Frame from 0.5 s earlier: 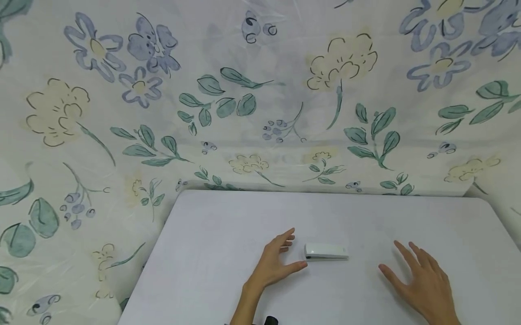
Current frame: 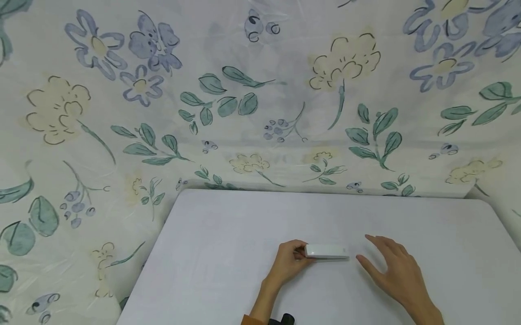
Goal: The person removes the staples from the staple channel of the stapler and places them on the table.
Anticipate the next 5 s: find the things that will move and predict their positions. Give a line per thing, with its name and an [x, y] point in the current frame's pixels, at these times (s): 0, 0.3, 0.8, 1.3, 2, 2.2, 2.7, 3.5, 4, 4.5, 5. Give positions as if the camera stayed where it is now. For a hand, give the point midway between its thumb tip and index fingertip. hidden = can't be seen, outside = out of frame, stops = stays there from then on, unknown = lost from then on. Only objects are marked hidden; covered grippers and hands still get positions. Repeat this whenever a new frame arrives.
white stapler: [327, 251] [326, 251] [316, 252] [312, 252] [320, 249] [324, 250] [333, 252] [349, 257] [349, 256] [335, 255] [363, 254]
right hand: [347, 246] [322, 242] [289, 251] [292, 253] [304, 248] [309, 247] [330, 245] [372, 259] [365, 249] [322, 254] [311, 253]

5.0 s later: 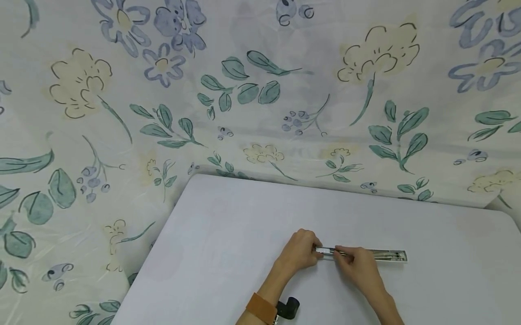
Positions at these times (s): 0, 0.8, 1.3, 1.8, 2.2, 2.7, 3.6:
white stapler: [374, 255] [364, 255] [368, 255] [368, 256] [368, 256] [373, 255] [359, 255]
strip of silver staples: [323, 250] [323, 250] [322, 249] [320, 250] [320, 249] [326, 249] [329, 299]
right hand: [320, 250] [312, 252] [313, 250] [310, 248] [310, 248] [317, 249] [319, 295]

